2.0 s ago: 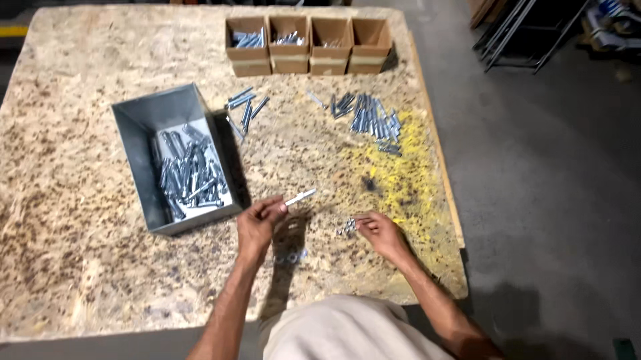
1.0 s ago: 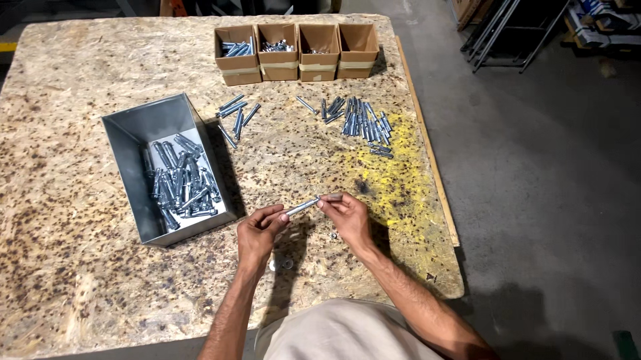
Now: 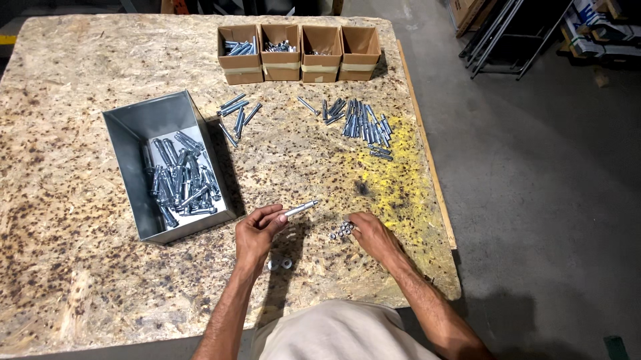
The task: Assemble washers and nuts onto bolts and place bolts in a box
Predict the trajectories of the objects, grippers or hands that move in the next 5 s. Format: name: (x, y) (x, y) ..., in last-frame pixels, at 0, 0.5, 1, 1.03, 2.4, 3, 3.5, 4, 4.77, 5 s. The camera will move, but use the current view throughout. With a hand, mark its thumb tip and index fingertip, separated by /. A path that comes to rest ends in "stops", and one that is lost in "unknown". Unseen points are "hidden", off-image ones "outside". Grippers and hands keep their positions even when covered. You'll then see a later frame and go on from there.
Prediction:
steel bolt with sleeve: (299, 209) (309, 209) (315, 211) (315, 211) (317, 211) (318, 211) (321, 213) (325, 213) (328, 219) (329, 222)
small hex nut: (350, 226) (340, 205) (334, 208) (334, 208) (337, 208) (337, 208) (339, 209) (343, 207) (344, 211) (342, 214)
left hand: (285, 218)/(278, 205) (295, 219)/(289, 205) (299, 219)/(293, 205) (299, 219)/(293, 205) (303, 220)/(296, 204) (304, 219)/(297, 203) (305, 222)/(299, 207) (310, 227)/(312, 220) (312, 231)/(314, 222) (315, 234)/(320, 229)
right hand: (353, 234)/(347, 221) (345, 212)/(345, 199) (337, 214)/(336, 200) (337, 214)/(336, 200) (341, 207)/(341, 217) (338, 214)/(339, 197) (340, 213)/(339, 207) (347, 210)/(343, 200) stops

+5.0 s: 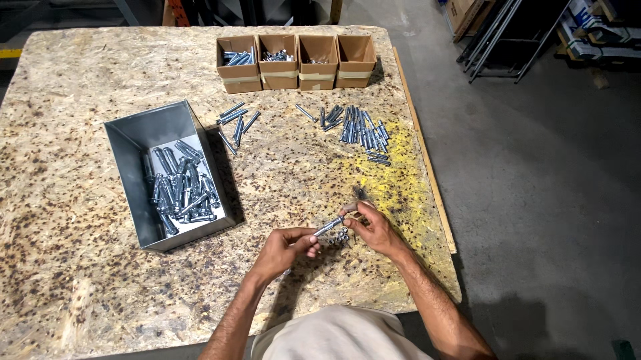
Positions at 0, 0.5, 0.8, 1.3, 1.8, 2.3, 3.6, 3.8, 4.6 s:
steel bolt with sleeve: (327, 227) (319, 218) (205, 200) hidden hidden hidden hidden hidden hidden
steel bolt: (251, 122) (251, 122) (251, 122) (251, 122) (251, 122) (251, 122) (296, 165) (317, 202) (338, 229)
left hand: (313, 239)/(318, 234) (310, 234)/(313, 228) (223, 195)/(227, 196) (176, 204)/(171, 206) (176, 194)/(173, 191) (260, 172)/(264, 164) (290, 168)/(289, 171) (306, 205)/(309, 210) (321, 230)/(323, 225)
right hand: (346, 219)/(342, 210) (342, 218)/(340, 203) (360, 221)/(360, 203) (371, 221)/(372, 208) (369, 221)/(365, 213) (370, 219)/(363, 215) (352, 222)/(346, 217) (342, 230)/(345, 203) (350, 234)/(345, 234)

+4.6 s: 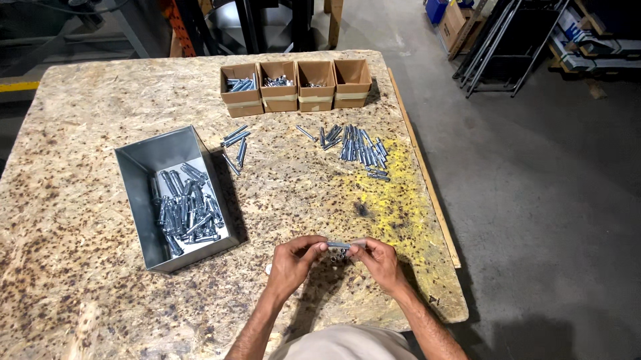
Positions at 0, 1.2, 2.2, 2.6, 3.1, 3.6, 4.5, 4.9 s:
steel bolt: (339, 245) (336, 242) (333, 246) (336, 245) (337, 242) (334, 243) (329, 231) (325, 244)
metal anchor sleeve: (379, 177) (379, 177) (379, 177) (379, 177) (379, 177) (379, 177) (363, 210) (351, 234)
left hand: (323, 247)/(325, 242) (319, 244)/(323, 239) (318, 240)/(324, 238) (319, 241)/(322, 244) (320, 240)/(323, 248) (315, 240)/(321, 244) (313, 243)/(314, 236) (312, 238)/(314, 233)
right hand: (352, 249)/(347, 250) (352, 245)/(346, 239) (343, 252)/(337, 244) (356, 242)/(344, 233) (350, 247)/(346, 239) (366, 208)/(360, 219) (359, 221)/(359, 208) (347, 243)/(346, 231)

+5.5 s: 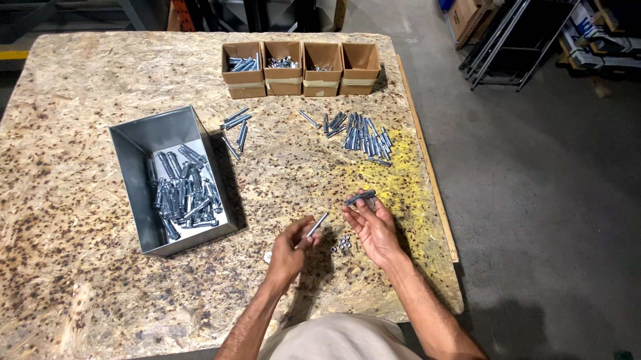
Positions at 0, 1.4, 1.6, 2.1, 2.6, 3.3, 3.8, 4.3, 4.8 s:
steel bolt: (317, 224) (312, 218) (306, 220) (296, 219) (279, 222) (293, 228) (311, 224) (314, 225) (309, 225)
metal anchor sleeve: (360, 197) (314, 217) (308, 219) (298, 218) (280, 222) (292, 229) (311, 225) (315, 226) (310, 225)
flat metal washer: hidden (287, 278) (287, 278) (287, 278) (287, 277) (312, 225) (327, 223) stops
left hand: (309, 244)/(312, 221) (300, 226)/(299, 218) (292, 228)/(290, 220) (284, 227)/(281, 219) (266, 232)/(262, 223) (279, 237)/(275, 228) (298, 232)/(295, 222) stops
right hand: (359, 203)/(359, 193) (347, 231)/(349, 221) (346, 253)/(343, 240) (321, 263)/(320, 255) (292, 280)/(295, 271) (314, 232)/(313, 222) (329, 224)/(330, 215) (338, 226)/(339, 201) (349, 252)/(349, 244)

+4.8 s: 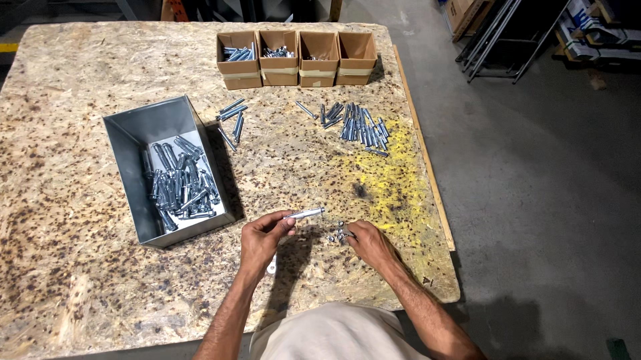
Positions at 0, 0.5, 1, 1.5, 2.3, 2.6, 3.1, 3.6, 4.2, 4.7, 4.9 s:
steel bolt: (306, 214) (313, 214) (315, 216) (316, 213) (320, 216) (289, 201) hidden hidden hidden hidden hidden
metal anchor sleeve: (306, 213) (313, 214) (315, 216) (316, 213) (320, 216) (289, 201) hidden hidden hidden hidden hidden
small hex nut: (345, 231) (332, 211) (334, 215) (334, 211) (338, 215) hidden hidden hidden hidden hidden hidden
left hand: (295, 220)/(291, 211) (298, 222)/(295, 211) (300, 224)/(296, 212) (301, 219)/(297, 208) (306, 223)/(305, 215) (276, 214)/(279, 206) (171, 195)/(172, 193) (183, 188)/(179, 186) (267, 178)/(266, 169) (235, 151)/(227, 143) (231, 150)/(220, 137)
right hand: (346, 241)/(346, 233) (335, 216)/(333, 204) (337, 211)/(337, 222) (349, 201)/(341, 224) (338, 215)/(337, 211) (337, 216)/(337, 204) (369, 213)/(365, 208) (382, 207)/(364, 217) (363, 214)/(359, 212) (373, 214)/(368, 213) (373, 214)/(367, 213)

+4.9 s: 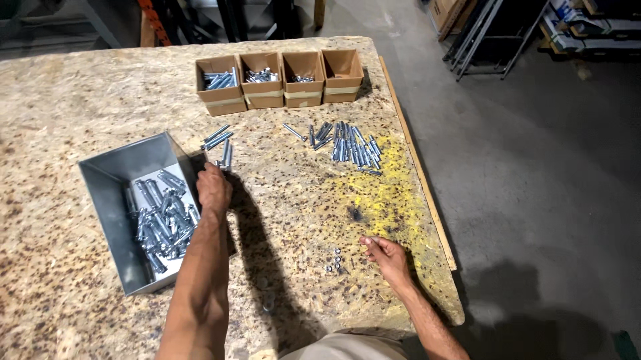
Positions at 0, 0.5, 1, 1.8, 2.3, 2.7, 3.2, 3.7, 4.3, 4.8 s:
steel bolt: (216, 165) (277, 218) (321, 271) (321, 265) (331, 273) (323, 280) (321, 286) (299, 276) (306, 274) (323, 262)
metal anchor sleeve: (371, 171) (371, 171) (371, 171) (371, 171) (371, 171) (371, 171) (371, 171) (371, 171) (361, 190) (328, 237)
left hand: (219, 176)/(206, 164) (270, 221)/(269, 215) (308, 261)/(303, 249) (325, 262)/(326, 263) (336, 271)/(339, 271) (324, 268)/(325, 264) (320, 272)/(327, 272) (304, 272)/(305, 261) (309, 273)/(308, 261) (318, 272)/(318, 259)
right hand: (369, 240)/(363, 238) (349, 248)/(345, 239) (330, 269)/(323, 266) (326, 285)/(326, 284) (333, 292)/(333, 290) (329, 294)/(329, 292) (328, 297)/(323, 300) (351, 206)/(357, 210) (350, 202)/(356, 195) (329, 244)/(332, 216)

